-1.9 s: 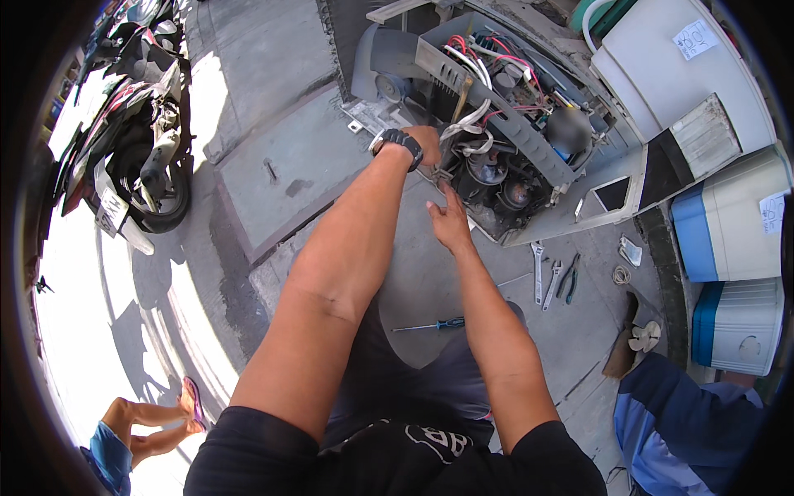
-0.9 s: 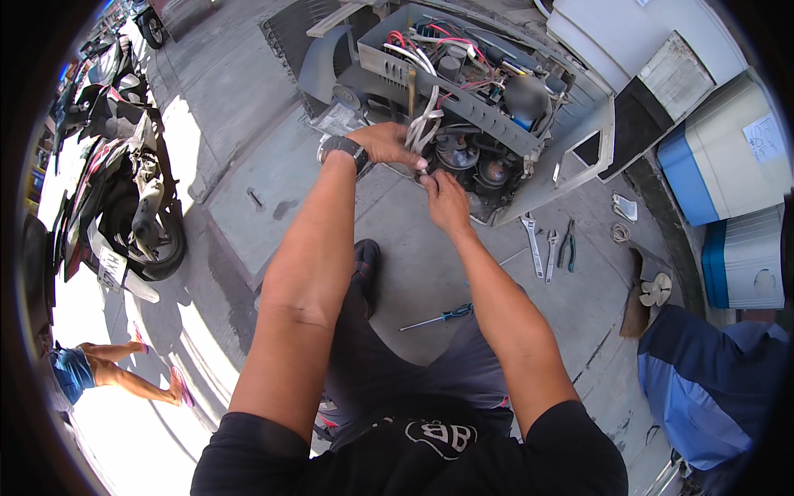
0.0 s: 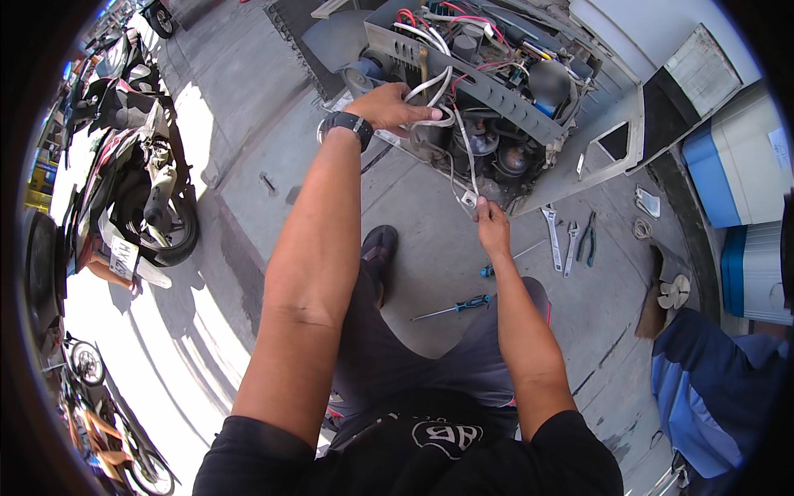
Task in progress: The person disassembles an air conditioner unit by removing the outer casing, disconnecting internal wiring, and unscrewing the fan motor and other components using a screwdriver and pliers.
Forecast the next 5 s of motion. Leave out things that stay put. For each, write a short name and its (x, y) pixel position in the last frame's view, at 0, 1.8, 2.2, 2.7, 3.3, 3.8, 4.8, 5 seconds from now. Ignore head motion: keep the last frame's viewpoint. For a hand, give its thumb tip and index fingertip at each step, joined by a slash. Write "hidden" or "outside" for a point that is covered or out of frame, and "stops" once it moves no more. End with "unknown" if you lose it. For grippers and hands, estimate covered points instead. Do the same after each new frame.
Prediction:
white cable bundle: (437, 105) (445, 118) (447, 113) (427, 102) (443, 55) stops
left hand: (441, 115)/(420, 101) (427, 113)/(416, 104) (439, 108)/(426, 90) (427, 103)/(415, 96) (521, 69)/(519, 51) (520, 108)/(521, 91) (506, 123)/(510, 108) (509, 125)/(512, 111)
right hand: (481, 197)/(480, 214) (486, 139)/(479, 122) (480, 152)/(475, 125) (472, 154)/(469, 128) (481, 271)/(497, 277) (477, 293)/(490, 306) (474, 282)/(485, 291) (476, 281)/(483, 291)

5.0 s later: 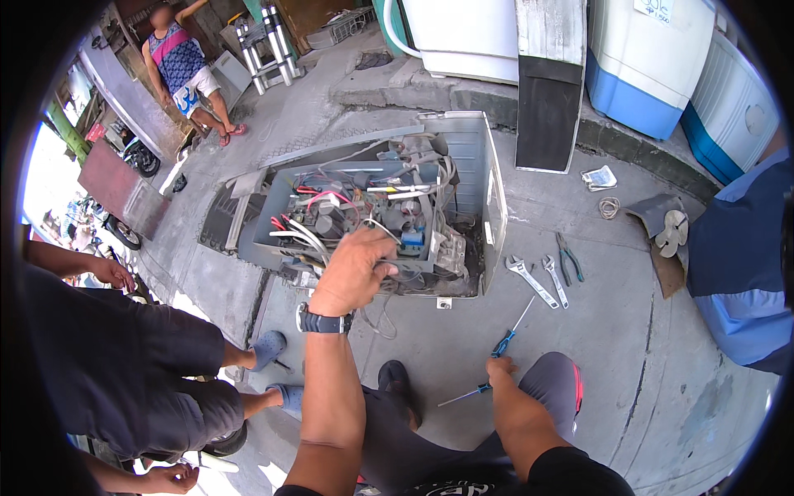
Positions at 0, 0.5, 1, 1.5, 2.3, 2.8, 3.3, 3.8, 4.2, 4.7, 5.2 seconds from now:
blue-handled screwdriver: (474, 392) (474, 392) (474, 392) (474, 418) (534, 336) (526, 315) stops
left hand: (394, 268)/(387, 258) (402, 272)/(398, 260) (402, 269)/(394, 256) (411, 268)/(404, 251) (429, 270)/(423, 252) (424, 259)/(413, 245) (350, 357)/(349, 353) outside unknown
right hand: (492, 359)/(505, 362) (491, 352)/(505, 355) (505, 332)/(521, 329) (490, 410)/(495, 405) (529, 334)/(540, 331) (522, 319)/(545, 309) (583, 384)/(597, 380) (615, 372)/(615, 374) (421, 408)/(442, 399) unknown

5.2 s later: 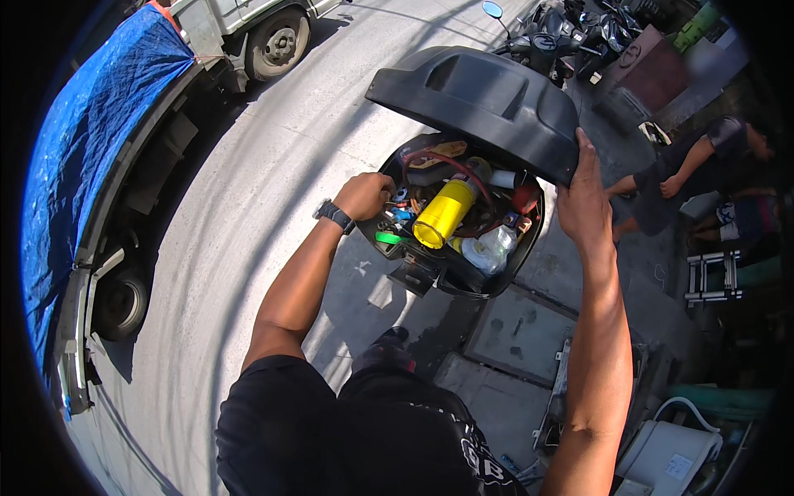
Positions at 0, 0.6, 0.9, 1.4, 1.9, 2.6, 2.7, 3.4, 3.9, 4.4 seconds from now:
black motorcycle top box lid: (478, 105) (485, 96) (487, 111) (487, 202) stops
blue-handled scissors: hidden hidden (363, 198) (487, 365) (518, 483) (581, 486) (584, 482) stops
left hand: (386, 192)/(389, 187) (368, 220)/(368, 206) (345, 194)/(337, 184) (487, 341)/(487, 331) (540, 469)/(542, 470) (562, 463)/(560, 462) (571, 465)/(571, 463) (583, 467)/(586, 464) stops
right hand: (564, 180)/(582, 131) (571, 173)/(581, 130) (554, 183)/(575, 136) (527, 345)/(519, 331) (514, 488)/(518, 474) (588, 480)/(579, 482) (590, 478)/(582, 480) (587, 474)/(584, 477) stops

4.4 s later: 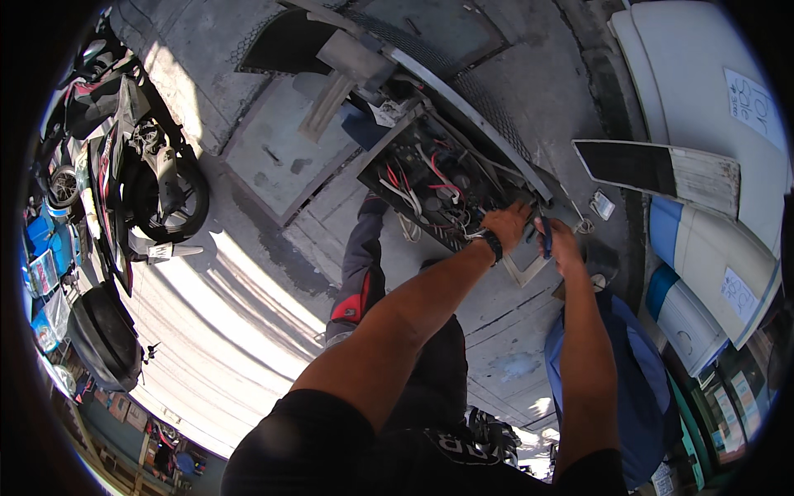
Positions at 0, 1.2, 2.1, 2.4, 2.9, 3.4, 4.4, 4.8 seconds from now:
grey metal control box with circuit board: (434, 181) (434, 181) (434, 181) (434, 181) (434, 181) (434, 181) (441, 200) (407, 185)
blue-handled scissors: (545, 234) (523, 242) (492, 225) (500, 237) (479, 242) (500, 226) (480, 228) (487, 229)
left hand: (520, 226)/(526, 210) (501, 215)/(504, 197) (496, 210)/(495, 195) (495, 213)/(494, 197) (490, 216)/(489, 202) (486, 211)/(481, 204) (416, 212)/(415, 200) (344, 164)/(346, 168)
right hand: (538, 217)/(539, 229) (528, 222)/(518, 236) (505, 219)/(492, 225) (516, 226)/(496, 232) (491, 235)/(476, 239) (499, 217)/(496, 222) (476, 227)/(485, 227) (485, 222)/(490, 227)

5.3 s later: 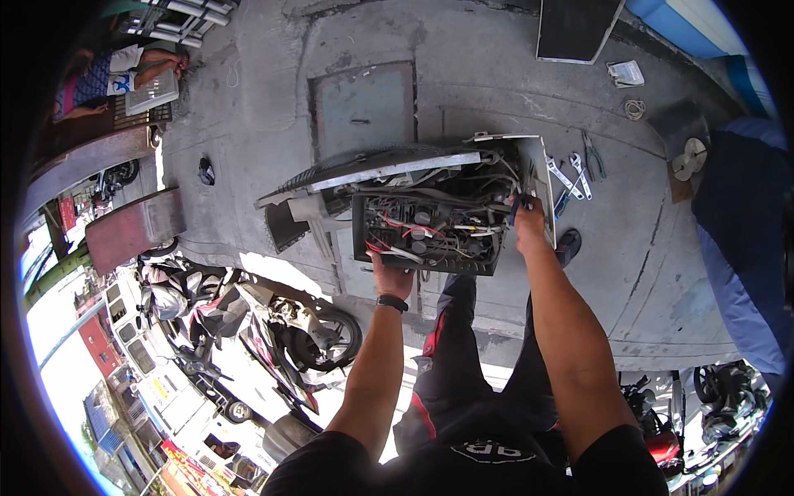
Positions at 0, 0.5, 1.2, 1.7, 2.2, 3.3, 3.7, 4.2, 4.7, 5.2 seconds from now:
grey metal control box with circuit board: (428, 232) (427, 231) (431, 266) (466, 279) (473, 266) (486, 241) stops
blue-handled scissors: (520, 203) (520, 199) (525, 208) (537, 208) (524, 219) (523, 224) (532, 261) (584, 237) (582, 208) (582, 208)
left hand: (366, 253)/(392, 238) (361, 252)/(389, 236) (391, 303)/(411, 283) (441, 322)/(453, 304) (461, 293)/(469, 283) (445, 275)/(445, 270) (446, 258)/(441, 252) (437, 232)/(431, 227) (427, 227)/(428, 221) (425, 205)/(423, 202)
right hand: (511, 196)/(522, 197) (512, 190)/(525, 191) (516, 194)/(529, 196) (518, 212)/(530, 203) (508, 225)/(527, 208) (522, 228)/(533, 208) (534, 276)/(541, 256) (587, 252)/(593, 233) (556, 224)/(557, 211) (532, 226)/(538, 210)

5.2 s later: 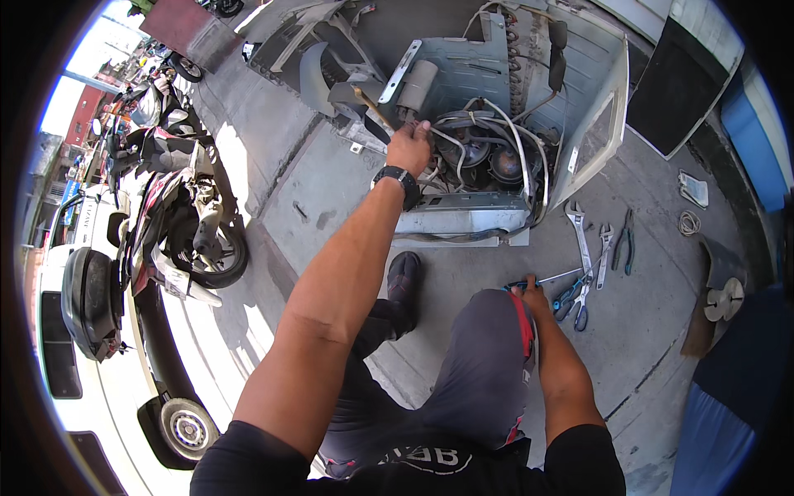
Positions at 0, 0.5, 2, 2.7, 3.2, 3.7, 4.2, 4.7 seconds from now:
blue-handled screwdriver: (536, 281) hidden (479, 107) (466, 88) (455, 87) (454, 89) (461, 89) (466, 90)
left hand: (425, 123)/(423, 129) (435, 119)/(435, 126) (438, 90)/(435, 109) (422, 93)/(436, 118) (423, 93)/(437, 110) (427, 96)/(435, 109) (426, 99)/(435, 109) (422, 92)/(435, 103)
right hand: (511, 286)/(527, 276) (571, 312)/(578, 297) (496, 130)/(497, 105) (483, 110)/(497, 95) (488, 114)/(496, 91) (496, 108)/(507, 93) (487, 112)/(516, 109) (487, 110)/(516, 101)

